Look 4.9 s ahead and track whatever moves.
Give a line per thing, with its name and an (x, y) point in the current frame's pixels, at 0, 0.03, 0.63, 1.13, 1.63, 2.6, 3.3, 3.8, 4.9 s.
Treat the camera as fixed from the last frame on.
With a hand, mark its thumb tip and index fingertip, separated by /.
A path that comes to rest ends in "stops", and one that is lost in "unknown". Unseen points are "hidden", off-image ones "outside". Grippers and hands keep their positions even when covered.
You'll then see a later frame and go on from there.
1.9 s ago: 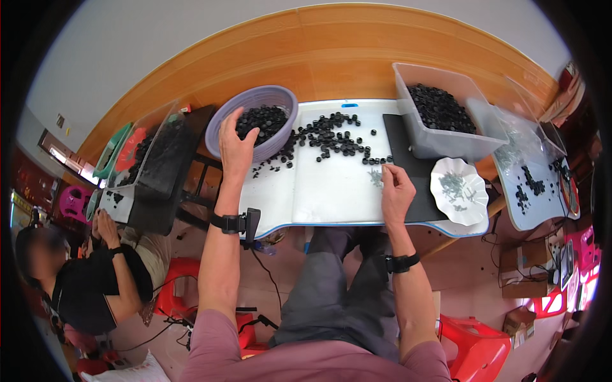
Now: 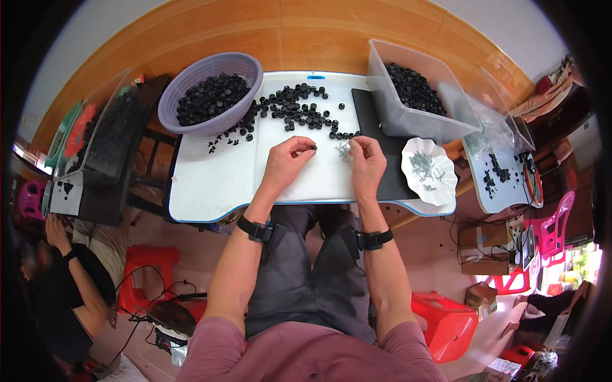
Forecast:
small black plastic insert: (314, 148) (314, 148) (317, 153) (319, 155) (317, 152) (318, 151) (349, 147) (355, 146) (336, 147)
left hand: (312, 152)/(312, 145) (312, 152)/(312, 145) (317, 157)/(318, 150) (317, 161)/(318, 153) (315, 158)/(317, 148) (315, 157)/(317, 147) (324, 147)/(326, 132) (339, 145)/(346, 135) (306, 155)/(301, 144)
right hand: (352, 143)/(351, 142) (353, 142)/(351, 142) (330, 154)/(329, 142) (326, 155)/(326, 145) (328, 156)/(328, 152) (324, 154)/(323, 147) (350, 150)/(353, 145) (355, 150)/(359, 144) (340, 150)/(342, 144)

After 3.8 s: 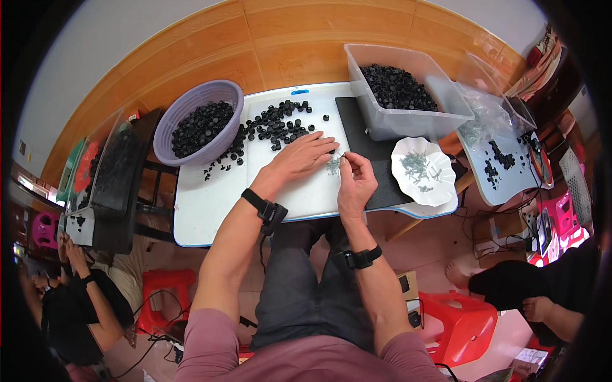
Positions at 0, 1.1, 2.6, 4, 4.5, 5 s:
small black plastic insert: (342, 156) (323, 160) hidden hidden hidden hidden
black plastic cap: hidden (295, 163) (307, 172) stops
left hand: (328, 157)/(335, 146) (296, 171)/(290, 161) (307, 178)/(305, 168) stops
right hand: (342, 160)/(346, 154) (327, 163)/(329, 156) (316, 172)/(315, 166) (317, 174)/(314, 169) stops

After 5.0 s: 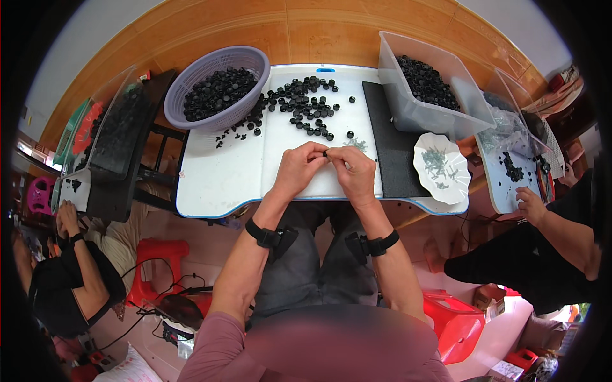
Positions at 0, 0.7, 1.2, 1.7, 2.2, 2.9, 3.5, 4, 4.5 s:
left hand: (325, 158)/(324, 149) (326, 156)/(327, 148) (326, 154)/(325, 147) (325, 157)/(325, 149) (323, 158)/(324, 149) (325, 157)/(325, 150) (227, 78)/(222, 64) (295, 132)/(294, 119) (295, 138)/(292, 133)
right hand: (334, 156)/(331, 151) (333, 155)/(330, 146) (349, 146)/(348, 140) (331, 151)/(329, 148) (326, 153)/(326, 150) (336, 153)/(336, 152) (359, 149)/(360, 148) (358, 155)/(359, 153) (373, 147)/(374, 146)

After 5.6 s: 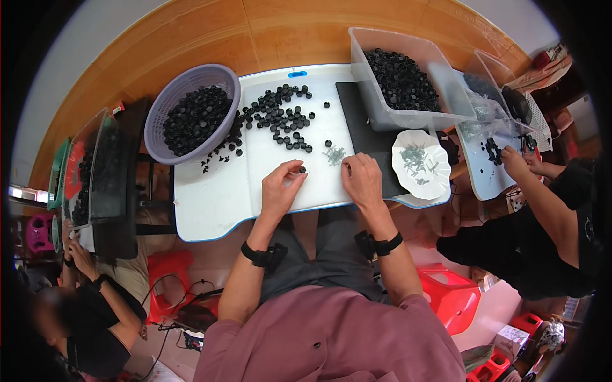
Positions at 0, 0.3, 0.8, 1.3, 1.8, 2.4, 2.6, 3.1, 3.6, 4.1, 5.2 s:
small black plastic insert: (302, 169) (306, 173) (308, 176) (311, 178) (310, 177) (310, 177) (312, 177) (312, 178) (324, 167) (325, 166) hidden
black plastic cap: hidden hidden hidden hidden hidden hidden hidden hidden (308, 148) (308, 160) (315, 170)
left hand: (304, 175)/(301, 165) (307, 178)/(306, 168) (308, 182)/(307, 171) (309, 182)/(310, 173) (309, 182)/(309, 171) (309, 181)/(309, 172) (309, 182)/(309, 172) (309, 182)/(310, 174) (306, 156)/(310, 142) (311, 167)/(311, 156) (315, 176)/(312, 163)
right hand: (346, 165)/(347, 163) (339, 168)/(339, 164) (321, 177)/(320, 173) (318, 180)/(317, 175) (317, 179)/(317, 175) (319, 179)/(316, 171) (317, 179)/(315, 172) (315, 179)/(315, 174) (327, 170)/(327, 164) (328, 170)/(327, 164) (321, 174)/(322, 167)

